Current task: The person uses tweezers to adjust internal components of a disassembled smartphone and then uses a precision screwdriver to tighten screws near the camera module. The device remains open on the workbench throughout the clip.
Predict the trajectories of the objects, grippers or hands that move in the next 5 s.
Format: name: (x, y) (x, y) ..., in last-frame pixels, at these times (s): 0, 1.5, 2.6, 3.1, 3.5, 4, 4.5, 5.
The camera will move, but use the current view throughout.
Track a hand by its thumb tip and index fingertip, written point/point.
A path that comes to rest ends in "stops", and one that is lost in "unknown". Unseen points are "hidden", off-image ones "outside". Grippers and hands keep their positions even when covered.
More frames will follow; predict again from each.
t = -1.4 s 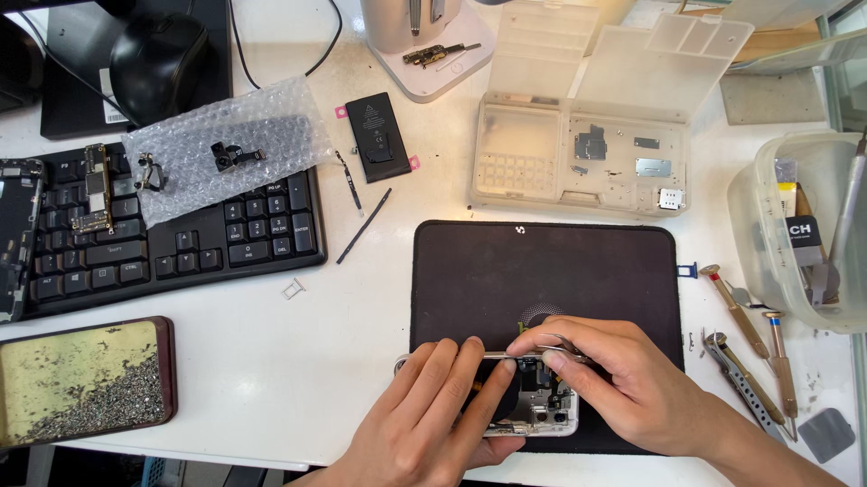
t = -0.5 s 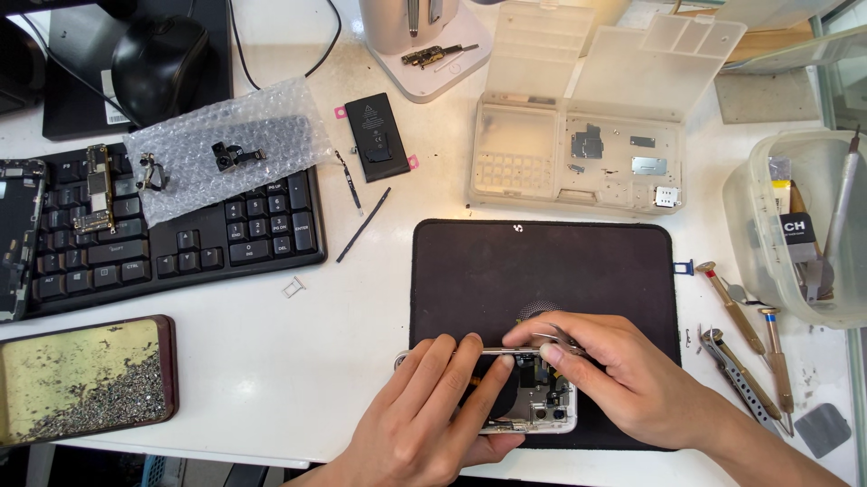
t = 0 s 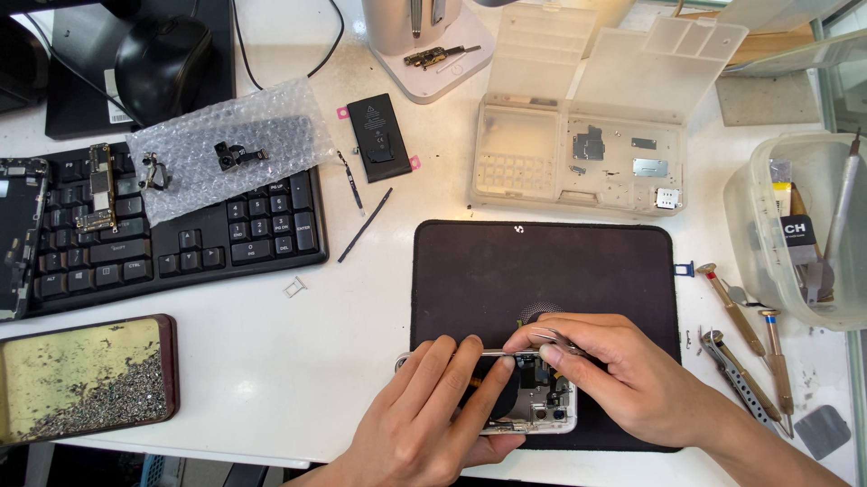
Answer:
curved metal tweezers: (580, 350) (573, 346) (570, 344) (571, 343) (572, 344) (573, 346) (582, 347) (604, 352)
right hand: (546, 352)/(517, 353) (544, 351)/(517, 351) (541, 348)/(517, 350) (543, 348)/(517, 345) (545, 348)/(515, 339) (546, 349)/(516, 350) (546, 350)/(521, 332) (561, 360)/(536, 335)

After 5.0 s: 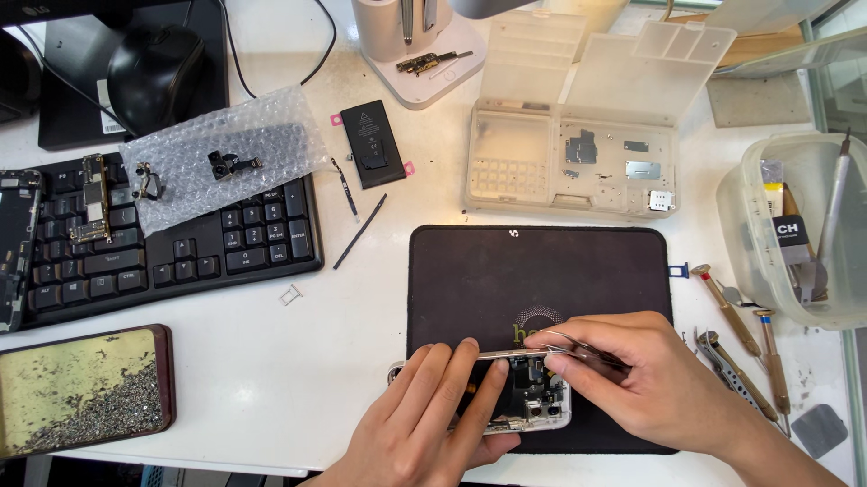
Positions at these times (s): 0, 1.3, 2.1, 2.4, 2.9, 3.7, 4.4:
white open smartphone chassis: (485, 392) (486, 408) (488, 427) (483, 420) (479, 414) (482, 393) (472, 395)
curved metal tweezers: (600, 356) (583, 369) (618, 465) (595, 455) (584, 434) (575, 429) (676, 392)
left hand: (514, 442)/(491, 371) (515, 387)/(505, 380) (512, 445)/(471, 417) (504, 428)/(466, 409) (499, 425)/(460, 403) (503, 403)/(469, 393) (497, 335)/(463, 350)
right hand: (557, 365)/(532, 339) (547, 378)/(524, 362) (566, 433)/(558, 412) (592, 434)/(539, 417) (567, 420)/(524, 413) (580, 419)/(527, 388) (668, 411)/(693, 373)

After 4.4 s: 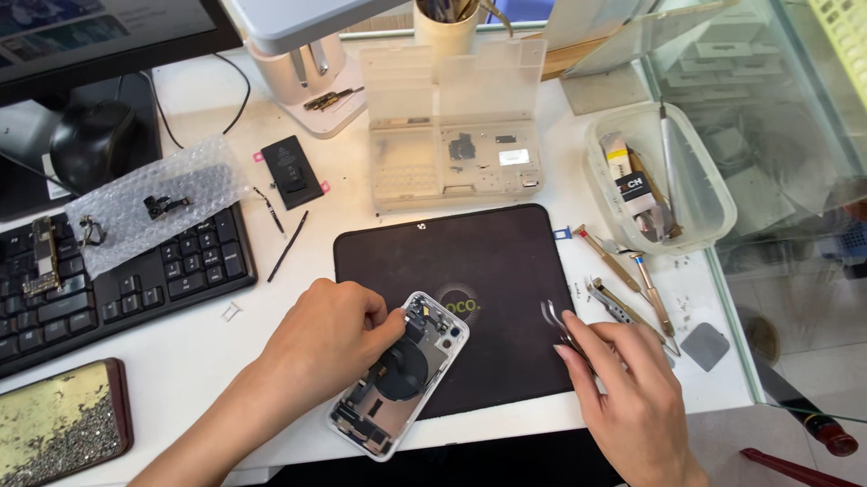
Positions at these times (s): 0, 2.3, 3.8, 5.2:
white open smartphone chassis: (398, 375) (424, 385) stops
curved metal tweezers: (568, 338) (549, 332) hidden hidden
gold precision screwdriver with black band: (630, 314) (530, 309) (441, 326) (436, 331)
metal tin of tiny screws: (47, 426) (219, 393) (299, 377) (299, 377)
left hand: (404, 313)/(381, 334) (209, 460)/(183, 351) (312, 405)/(332, 368) (335, 405)/(348, 365)
right hand: (563, 356)/(572, 317) (537, 288)/(531, 273) (441, 326)/(443, 285) (433, 331)/(440, 291)

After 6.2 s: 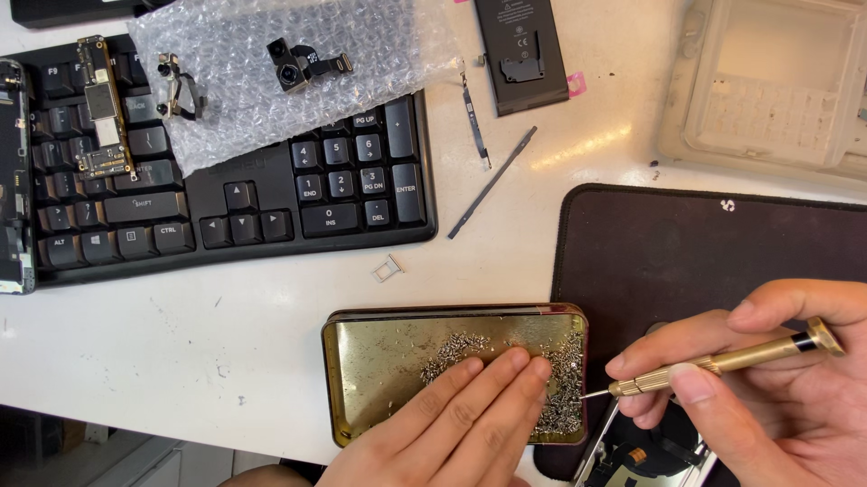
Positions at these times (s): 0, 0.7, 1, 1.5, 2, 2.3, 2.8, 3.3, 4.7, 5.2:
gold precision screwdriver with black band: (711, 365) (707, 367) (686, 369) (678, 367) (667, 380) (651, 383) (642, 380) (637, 382) (654, 374) (656, 379)
left hand: (512, 449)/(522, 386) (498, 468)/(473, 377) (508, 472)/(483, 377) (505, 450)/(500, 377) (516, 470)/(490, 397) (487, 421)/(489, 405) (512, 410)/(496, 389) (511, 417)/(498, 406) (521, 418)/(509, 415) (529, 439)/(504, 414)
right hand: (702, 357)/(747, 293) (696, 358)/(746, 301) (672, 362)/(713, 294) (670, 357)/(706, 293) (653, 374)/(696, 315) (631, 381)/(674, 333) (634, 383)/(665, 324) (632, 376)/(655, 321) (650, 361)/(677, 309) (656, 363)/(686, 311)

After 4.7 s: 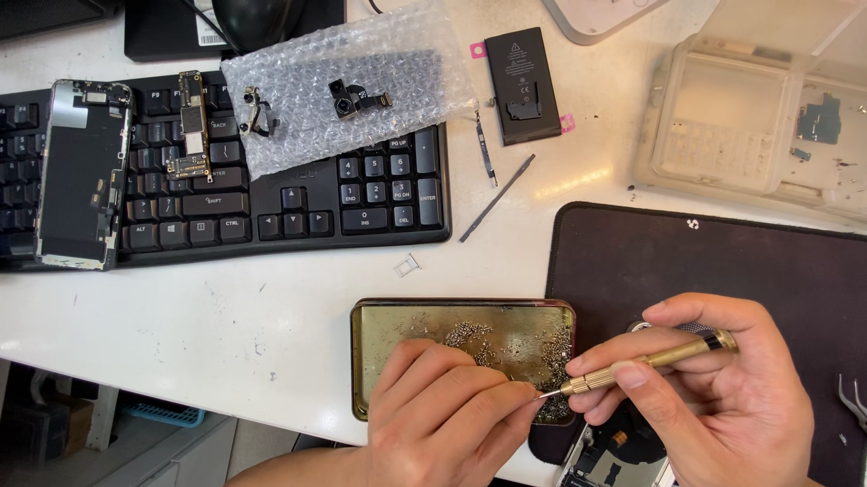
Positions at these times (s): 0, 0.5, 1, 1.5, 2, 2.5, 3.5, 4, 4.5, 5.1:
gold precision screwdriver with black band: (641, 367) (643, 370) (675, 353) (672, 343) (670, 352) (664, 352) (649, 360) (646, 362) (642, 363) (634, 363)
left hand: (528, 399)/(519, 390) (535, 413)/(515, 385) (305, 335)/(302, 330) (405, 377)/(394, 346) (494, 450)/(461, 375) (491, 436)/(449, 367) (490, 440)/(458, 387) (485, 433)/(463, 385) (473, 434)/(453, 380) (475, 430)/(457, 376)
right hand: (637, 356)/(659, 312) (643, 357)/(667, 313) (671, 337)/(708, 294) (667, 329)/(706, 281) (665, 334)/(708, 284) (655, 338)/(697, 285) (642, 349)/(682, 301) (641, 351)/(678, 300) (636, 352)/(674, 303) (628, 355)/(665, 303)

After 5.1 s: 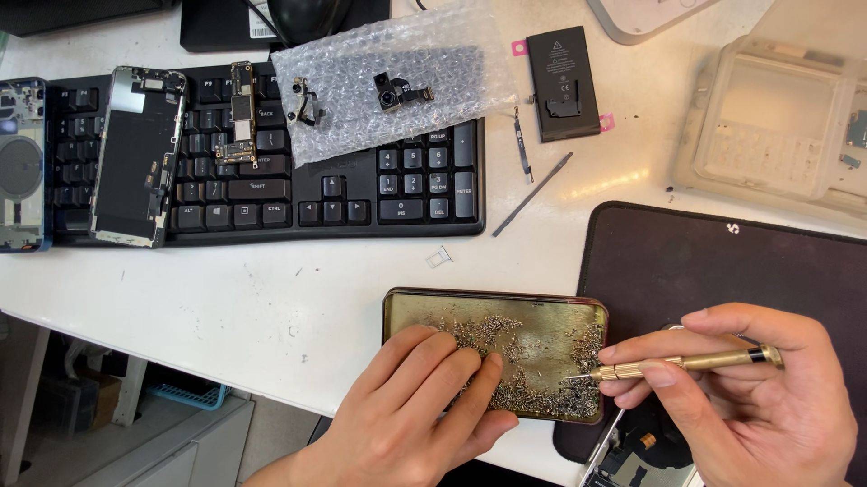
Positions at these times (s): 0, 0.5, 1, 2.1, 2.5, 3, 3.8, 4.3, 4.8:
gold precision screwdriver with black band: (675, 365) (675, 364) (677, 364) (667, 367) (663, 367) (645, 373) (598, 374) (606, 370) (606, 372)
left hand: (508, 424)/(491, 368) (511, 422)/(500, 373) (507, 420)/(492, 372) (512, 433)/(497, 387) (513, 431)/(497, 376) (507, 432)/(492, 375) (494, 403)/(486, 374) (507, 395)/(493, 381) (500, 397)/(495, 386)
right hand: (668, 358)/(710, 306) (668, 356)/(708, 307) (669, 358)/(709, 308) (656, 362)/(695, 313) (656, 364)/(690, 315) (636, 374)/(665, 327) (598, 381)/(610, 340) (611, 371)/(622, 333) (609, 372)/(621, 334)

